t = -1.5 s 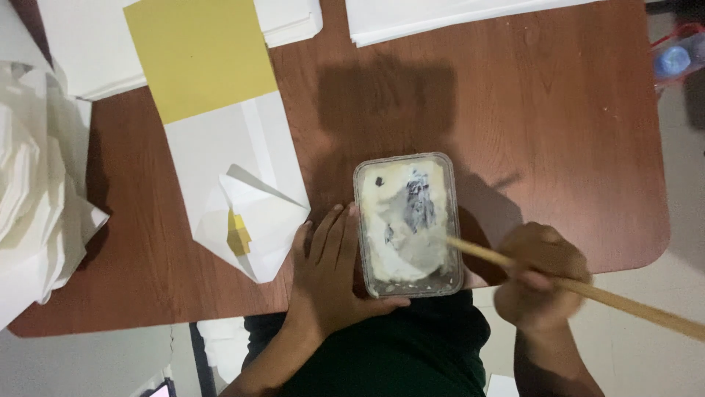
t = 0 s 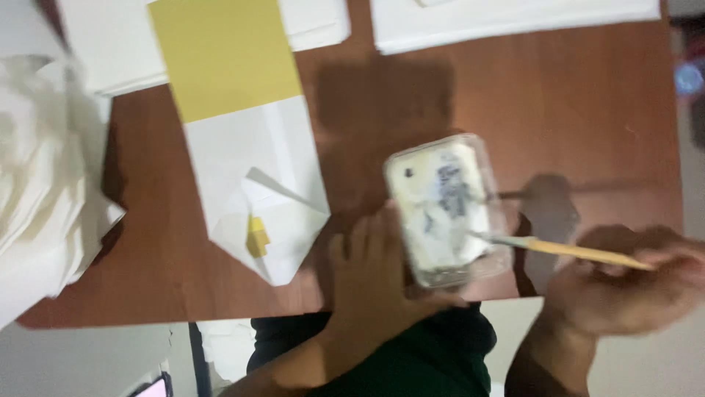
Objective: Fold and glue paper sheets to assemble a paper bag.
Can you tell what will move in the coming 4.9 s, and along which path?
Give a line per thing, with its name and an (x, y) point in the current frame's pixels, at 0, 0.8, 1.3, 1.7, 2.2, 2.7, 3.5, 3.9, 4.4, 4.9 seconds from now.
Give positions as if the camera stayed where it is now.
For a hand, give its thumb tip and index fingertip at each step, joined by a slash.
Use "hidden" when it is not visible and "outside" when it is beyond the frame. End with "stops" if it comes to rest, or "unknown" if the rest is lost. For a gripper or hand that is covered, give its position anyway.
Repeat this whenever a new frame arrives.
long wooden glue brush: (578, 253) (537, 261) (411, 277) (361, 321) (341, 353) (410, 315) (370, 302) (369, 247) (381, 214) (394, 239)
clear plastic tub of glue: (446, 212) (462, 200) stops
white paper bag with yellow card insert: (247, 130) (273, 183) (279, 179) (283, 180) (280, 182) (276, 184) (272, 185) (271, 185) stops
left hand: (464, 305)/(391, 210) (268, 286)/(252, 260) (268, 270)/(276, 227) (277, 285)/(268, 229) (270, 292)/(267, 226) (271, 294)/(265, 227) (275, 288)/(265, 224) (278, 284)/(268, 219) (279, 284)/(270, 219) (284, 285)/(275, 220)
right hand: (695, 266)/(644, 260) (550, 252)/(547, 262) (369, 278)/(361, 265) (319, 311)/(315, 308) (304, 337)/(323, 309) (377, 264)/(385, 269) (328, 289)/(348, 272) (310, 243)/(313, 226) (323, 238)/(333, 235) (323, 249)/(333, 253)

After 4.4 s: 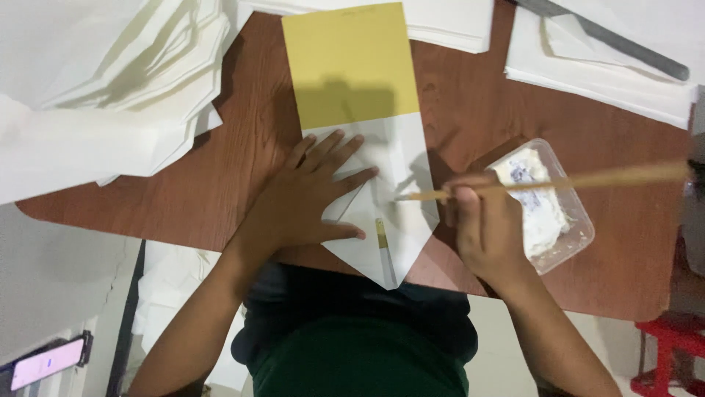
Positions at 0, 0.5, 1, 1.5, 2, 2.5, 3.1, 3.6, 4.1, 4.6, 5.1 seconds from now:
long wooden glue brush: (529, 184) (538, 204) (480, 194) (466, 238) (506, 261) (516, 254) (522, 239) (534, 265) (535, 287) (568, 232) (558, 217)
left hand: (364, 236)/(375, 172) (364, 239)/(371, 176) (359, 236)/(368, 172) (361, 236)/(364, 160) (365, 236)/(372, 169) (367, 234)/(376, 179) (367, 235)/(378, 180) (363, 233)/(378, 172) (454, 211)/(461, 218) (532, 176)/(531, 184) (457, 146)/(468, 132)
right hand: (467, 193)/(446, 199) (468, 201)/(457, 212) (430, 196)/(424, 203) (418, 214)/(414, 221) (454, 226)/(434, 216) (474, 227)/(449, 214) (476, 215)/(454, 206) (491, 237)/(476, 218) (514, 266)/(512, 257) (659, 269)/(658, 270) (638, 251)/(652, 258)

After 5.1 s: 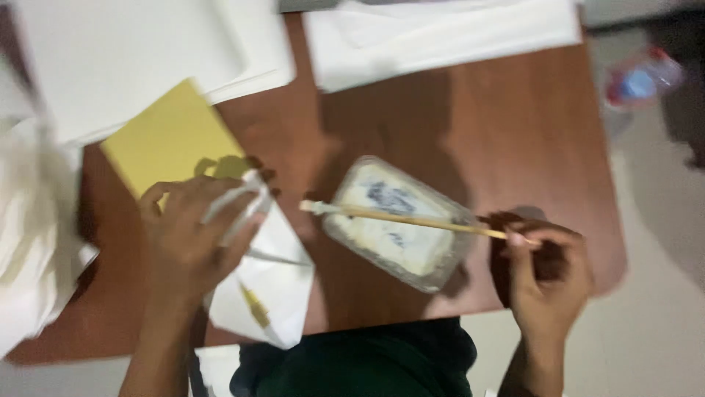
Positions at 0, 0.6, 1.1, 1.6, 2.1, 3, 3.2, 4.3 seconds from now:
white paper bag with yellow card insert: (220, 210) (219, 221) (228, 219) (230, 218) (231, 217) (232, 217) (230, 217) (237, 215)
left hand: (256, 211)/(249, 200) (206, 300)/(202, 294) (201, 298)/(201, 297) (190, 297)/(190, 298) (195, 295)/(194, 291) (202, 299)/(208, 297) (199, 305)/(210, 303) (230, 325)/(240, 304)
right hand: (513, 231)/(529, 236) (276, 300)/(290, 295) (237, 281)/(229, 271) (231, 278)/(231, 275) (231, 274)/(226, 276) (243, 273)/(239, 272) (239, 272)/(246, 272) (244, 275)/(247, 273)

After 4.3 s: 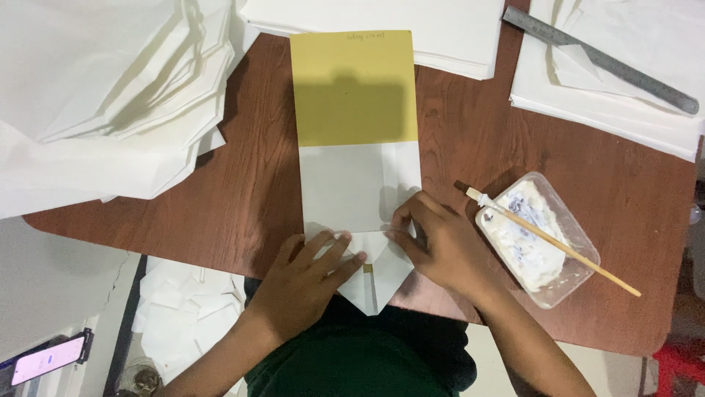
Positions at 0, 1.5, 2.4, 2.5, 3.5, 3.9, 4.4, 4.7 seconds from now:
left hand: (332, 273)/(360, 256) (345, 315)/(350, 298) (351, 288)/(344, 287) (351, 284)/(344, 284) (355, 266)/(341, 268) (343, 263)/(337, 264) (354, 305)/(339, 267) (322, 263)/(290, 222)
right hand: (392, 231)/(397, 230) (386, 324)/(384, 305) (378, 284)/(383, 276) (377, 282)/(383, 275) (373, 272)/(388, 269) (390, 253)/(392, 252) (371, 299)/(378, 270) (407, 264)/(422, 238)

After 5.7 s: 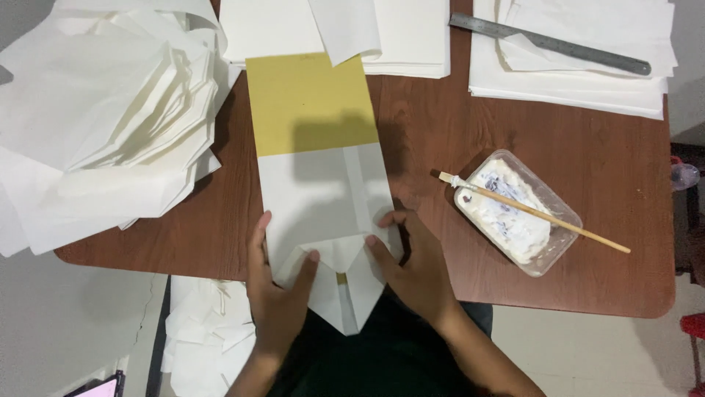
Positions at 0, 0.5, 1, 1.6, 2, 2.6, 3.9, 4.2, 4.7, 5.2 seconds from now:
long wooden glue brush: (533, 213) (533, 213) (553, 212) outside (666, 96) (556, 239) (607, 157) (603, 220) (602, 181) (607, 149)
clear plastic tub of glue: (518, 213) (518, 213) (518, 213) (507, 200) (480, 188) stops
white paper bag with yellow card insert: (322, 182) (341, 133) (347, 134) (340, 136) stops
left hand: (313, 251)/(267, 215) (335, 185)/(291, 141) (389, 214)/(389, 175) (482, 229)/(518, 151) (465, 217)/(477, 127) (447, 247)/(472, 136) (455, 248)/(470, 135) stops
right hand: (372, 237)/(384, 228) (478, 222)/(475, 210) (547, 213)/(547, 199) outside (604, 104)/(594, 112) (502, 178)/(507, 179) (545, 150)/(533, 162) (543, 157)/(530, 157) (534, 160)/(527, 175) (550, 151)/(534, 168)

